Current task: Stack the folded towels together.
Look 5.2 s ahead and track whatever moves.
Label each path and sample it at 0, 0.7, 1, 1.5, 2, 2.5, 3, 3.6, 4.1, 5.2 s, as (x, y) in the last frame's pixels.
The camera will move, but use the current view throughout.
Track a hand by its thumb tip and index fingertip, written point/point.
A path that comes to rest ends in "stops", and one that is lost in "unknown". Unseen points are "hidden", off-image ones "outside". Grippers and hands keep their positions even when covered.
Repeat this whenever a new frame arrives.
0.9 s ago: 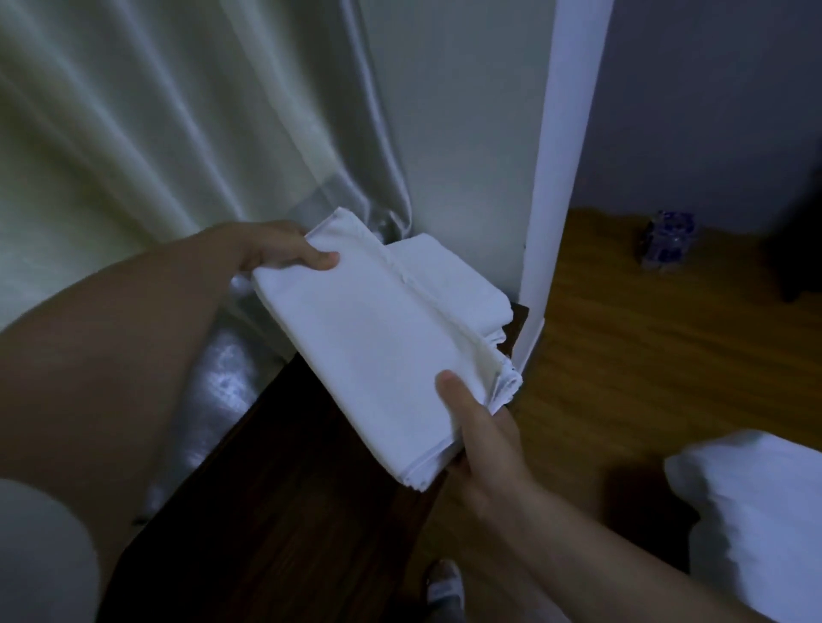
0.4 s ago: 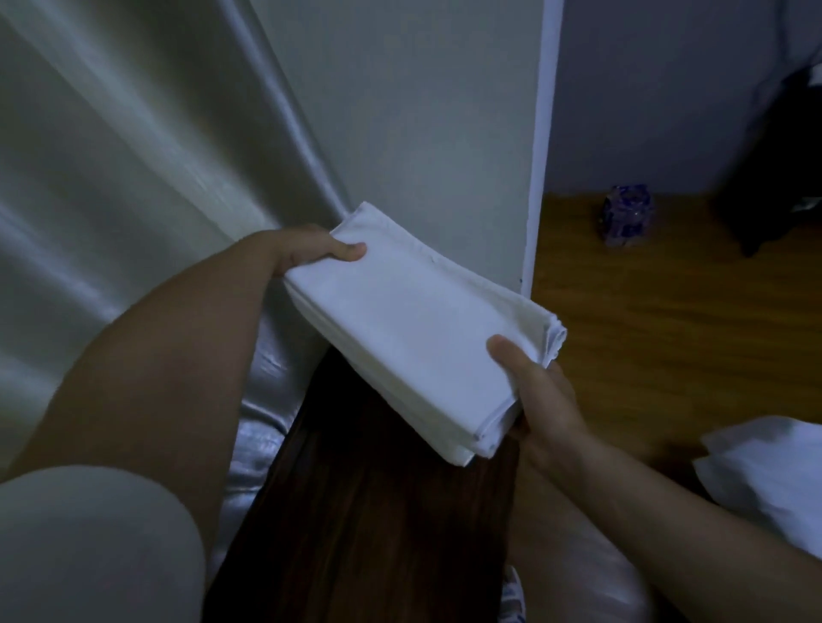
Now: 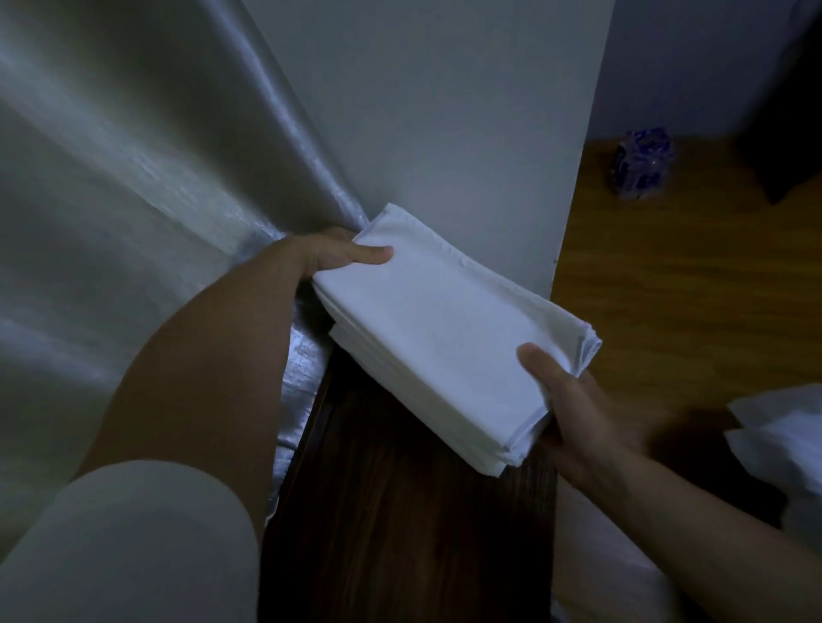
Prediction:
small stack of folded white towels: (452, 331) (448, 339) (448, 343) (430, 349) (439, 348) (450, 335) (442, 329) (460, 337) (449, 325) (460, 354)
thick pile of folded white towels: (417, 405) (417, 405) (417, 405) hidden hidden hidden (540, 427) (550, 425) (530, 422) (536, 426)
left hand: (394, 254)/(376, 264) (396, 263)/(361, 259) (468, 278)/(448, 250) (435, 270)/(373, 245) (442, 278)/(407, 242) (414, 351)/(356, 335) (460, 394)/(459, 376) (529, 429)/(450, 429) (501, 442)/(457, 430) (472, 432)/(416, 419)
right hand: (520, 354)/(525, 342) (559, 328)/(533, 347) (555, 324)/(535, 350) (478, 313)/(477, 285) (452, 340)/(462, 298) (535, 312)/(521, 297) (519, 322)/(502, 325) (546, 381)/(530, 345) (531, 398)/(520, 356) (392, 392)/(342, 359)

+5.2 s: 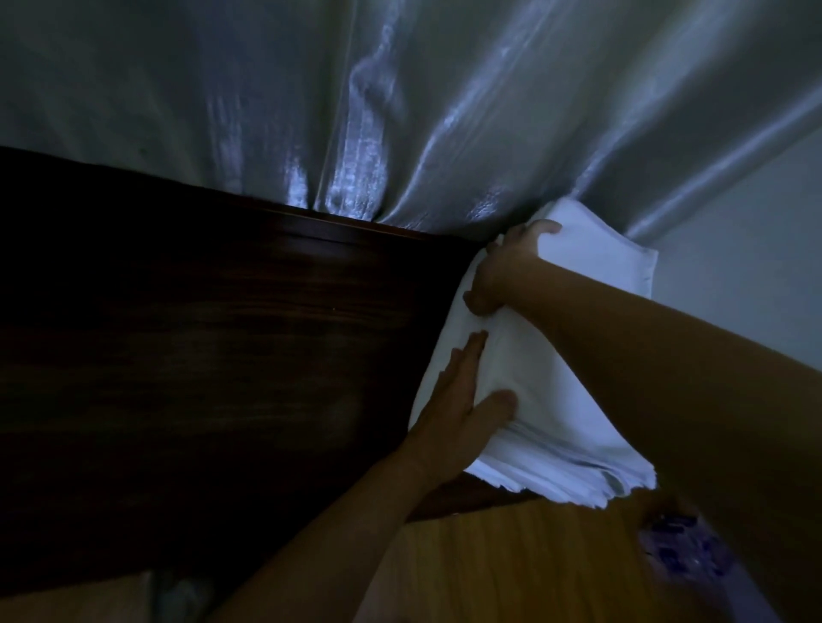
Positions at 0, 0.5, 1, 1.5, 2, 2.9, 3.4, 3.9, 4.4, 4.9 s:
small stack of folded white towels: (565, 366) (578, 364) (579, 336) (597, 344) (568, 348) (612, 339) (621, 362) (614, 350) (640, 334) (621, 336)
thick pile of folded white towels: (533, 473) (523, 469) (520, 468) (502, 471) (519, 439) (541, 395) (558, 411) stops
left hand: (515, 393)/(479, 332) (529, 359)/(488, 320) (582, 277)/(534, 287) (581, 299)/(561, 314) (550, 290)/(545, 308) (577, 231)/(586, 251) (692, 355)/(658, 271) (699, 372)/(648, 271) (707, 484)/(659, 361) (625, 313)/(642, 255)
right hand: (475, 306)/(489, 247) (464, 270)/(479, 270) (673, 438)/(712, 440) (633, 437)/(618, 472) (606, 442)/(586, 491) (727, 429)/(644, 417) (743, 447)/(654, 446) (721, 443)/(658, 452) (720, 443)/(644, 423) (658, 324)/(664, 339)

